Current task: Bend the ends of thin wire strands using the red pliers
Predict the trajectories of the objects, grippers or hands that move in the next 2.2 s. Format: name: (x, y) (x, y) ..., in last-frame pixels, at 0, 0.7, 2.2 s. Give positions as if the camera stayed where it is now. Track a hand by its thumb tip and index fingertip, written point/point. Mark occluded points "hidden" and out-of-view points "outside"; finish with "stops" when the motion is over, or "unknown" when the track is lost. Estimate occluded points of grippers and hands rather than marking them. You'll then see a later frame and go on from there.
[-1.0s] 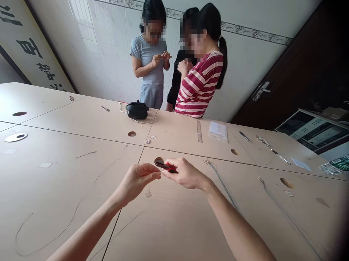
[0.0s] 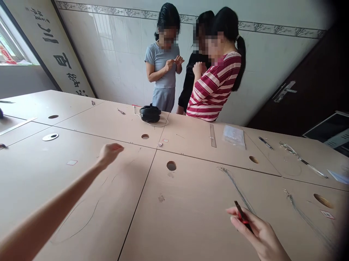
red-handled pliers: (243, 217) (248, 223) (249, 226)
thin wire strand: (99, 190) hidden (119, 171)
left hand: (123, 147)/(121, 145) (140, 148)/(137, 146) (134, 134)/(131, 135)
right hand: (233, 217)/(229, 214) (236, 224)/(231, 220) (238, 227)/(233, 222)

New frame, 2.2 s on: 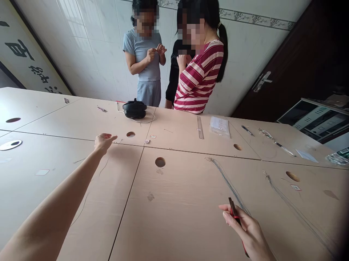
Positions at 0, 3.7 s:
red-handled pliers: (235, 213) (213, 150)
left hand: (116, 134)/(113, 135) (178, 220)/(171, 244)
right hand: (225, 215)/(220, 211) (207, 153)/(206, 152)

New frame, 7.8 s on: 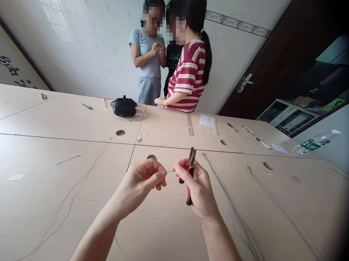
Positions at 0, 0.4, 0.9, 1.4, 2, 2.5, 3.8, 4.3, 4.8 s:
red-handled pliers: (190, 171) (187, 174) (189, 175) (189, 176) (191, 175) (193, 174) (190, 175) (189, 181) (194, 177)
thin wire strand: (169, 170) (167, 174) (170, 174) (170, 174) (170, 174) (171, 173) (171, 175) (170, 177) (173, 175)
left hand: (166, 171)/(164, 180) (167, 170)/(164, 181) (169, 172)/(169, 180) (169, 171)/(166, 182) (167, 171)/(165, 180) (168, 173)/(166, 182) (170, 173)/(167, 183) (169, 176)/(165, 189) (164, 176)/(170, 179)
right hand: (177, 166)/(177, 169) (171, 176)/(174, 174) (174, 176)/(176, 175) (173, 176)/(176, 176) (175, 175)/(178, 176) (175, 175)/(178, 175) (175, 178)/(176, 177) (174, 179)/(176, 179) (177, 176)/(178, 176)

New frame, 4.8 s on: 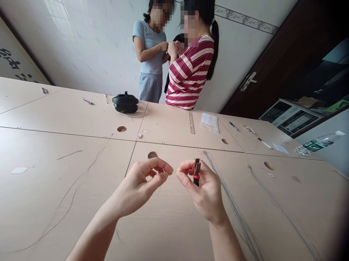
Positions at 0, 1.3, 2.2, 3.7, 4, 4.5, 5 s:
red-handled pliers: (196, 174) (197, 174) (200, 173) (226, 170) (226, 171) (214, 169) (209, 170)
thin wire strand: (175, 171) (176, 174) (177, 172) (176, 166) (198, 163) (191, 163) (186, 164)
left hand: (166, 172)/(172, 176) (173, 174)/(171, 184) (170, 174)/(175, 178) (46, 116)/(88, 95) (177, 153)/(191, 162) (190, 168)/(189, 166) (185, 165)/(181, 165)
right hand: (179, 172)/(181, 172) (179, 174)/(182, 173) (182, 171)/(184, 172) (206, 164)/(208, 164) (206, 164)/(208, 165) (197, 163)/(198, 165) (192, 164)/(193, 165)

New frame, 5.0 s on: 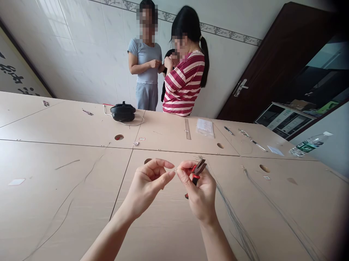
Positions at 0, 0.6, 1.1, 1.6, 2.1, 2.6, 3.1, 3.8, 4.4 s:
red-handled pliers: (196, 174) (194, 174) (194, 173) (194, 177) (193, 177) (190, 175) (183, 170) stops
thin wire strand: (176, 169) (174, 171) (172, 170) (172, 174) (172, 174) (170, 172) (168, 167) stops
left hand: (175, 170)/(172, 170) (172, 171)/(169, 179) (165, 175)/(163, 184) (169, 177)/(167, 186) (167, 176)/(165, 186) (167, 173)/(165, 182) (164, 170)/(162, 176) stops
right hand: (181, 169)/(182, 170) (179, 170)/(179, 170) (180, 170)/(179, 168) (177, 174)/(177, 174) (178, 174)/(178, 172) (174, 173)/(176, 172) (170, 166)/(172, 165) stops

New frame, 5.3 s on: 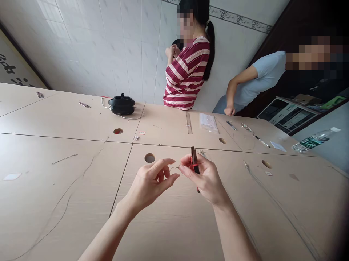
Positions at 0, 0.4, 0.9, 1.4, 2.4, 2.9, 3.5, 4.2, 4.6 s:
red-handled pliers: (195, 165) (201, 167) (203, 169) (198, 176) (198, 177) (196, 174) (193, 169) (191, 175) (189, 176)
thin wire strand: (174, 167) (180, 168) (166, 166) (171, 170) (179, 171) (178, 170) (173, 165) (174, 169) (174, 169)
left hand: (174, 175)/(175, 167) (181, 181)/(187, 177) (102, 180)/(103, 205) (165, 155)/(172, 154) (172, 168)/(172, 180) (171, 166)/(169, 179) (166, 163)/(164, 173) (168, 168)/(165, 177) (169, 167)/(164, 177)
right hand: (181, 165)/(182, 166) (185, 166)/(186, 167) (188, 166)/(190, 168) (183, 171)/(184, 172) (183, 172)/(185, 172) (181, 170)/(182, 170) (182, 169)/(180, 167) (179, 171)/(180, 170) (181, 171)/(180, 170)

